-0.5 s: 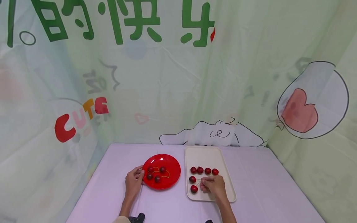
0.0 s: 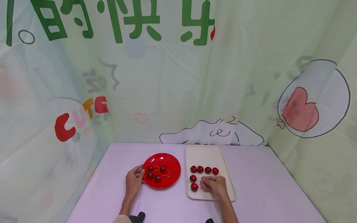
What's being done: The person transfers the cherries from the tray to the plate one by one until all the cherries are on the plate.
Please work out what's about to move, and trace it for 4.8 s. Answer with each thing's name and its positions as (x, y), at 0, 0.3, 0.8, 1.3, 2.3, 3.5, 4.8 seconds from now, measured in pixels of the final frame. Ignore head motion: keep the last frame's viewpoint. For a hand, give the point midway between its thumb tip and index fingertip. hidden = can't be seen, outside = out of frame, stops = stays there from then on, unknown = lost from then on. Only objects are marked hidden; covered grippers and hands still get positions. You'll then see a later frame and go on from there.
pair of red cherries: (194, 183) (194, 180) (191, 179) (188, 177) (186, 174) (177, 173) (171, 174)
right hand: (211, 177) (211, 176) (208, 176) (205, 175) (203, 172) (194, 169) (189, 169)

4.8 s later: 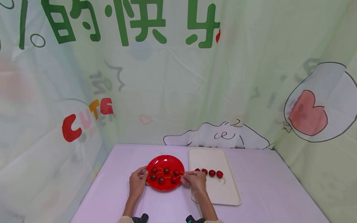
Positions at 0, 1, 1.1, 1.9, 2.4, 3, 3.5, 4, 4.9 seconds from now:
right hand: (193, 172) (190, 174) (190, 174) (201, 172) (215, 174) (230, 176) (234, 179) stops

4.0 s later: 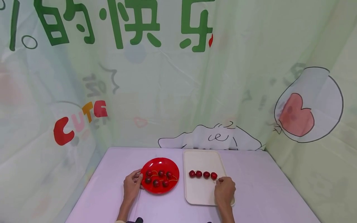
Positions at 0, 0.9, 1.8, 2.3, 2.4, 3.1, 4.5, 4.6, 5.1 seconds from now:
single red cherry: (214, 176) (215, 175) (214, 172) (212, 169) (211, 169) (204, 168) (188, 169) (187, 169) (184, 169)
right hand: (227, 180) (229, 179) (227, 175) (225, 172) (224, 172) (216, 171) (202, 172) (200, 172) (197, 172)

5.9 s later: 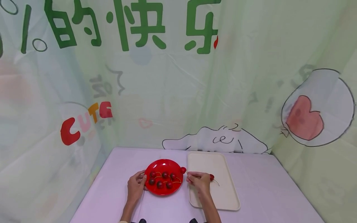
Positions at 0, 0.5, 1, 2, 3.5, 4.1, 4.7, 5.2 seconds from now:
single red cherry: (183, 170) (181, 171) (177, 171) (176, 172) stops
right hand: (196, 173) (194, 174) (191, 173) (189, 172) (190, 172) (197, 171) (219, 174) (226, 176)

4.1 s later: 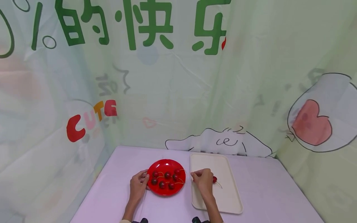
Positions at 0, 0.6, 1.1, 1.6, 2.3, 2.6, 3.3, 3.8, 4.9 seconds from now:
right hand: (200, 172) (223, 176) (229, 179) (230, 183) (230, 186) (230, 186) (230, 185) (230, 183) (229, 182)

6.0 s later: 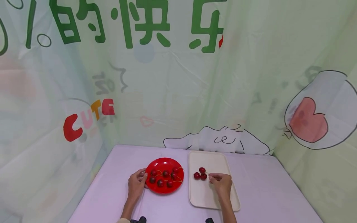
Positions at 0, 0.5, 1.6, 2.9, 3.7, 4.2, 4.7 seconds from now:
single red cherry: (202, 170) (197, 170) (184, 167) (172, 166) (169, 167) (169, 170) (169, 170)
right hand: (218, 176) (213, 174) (200, 171) (188, 167) (184, 166) stops

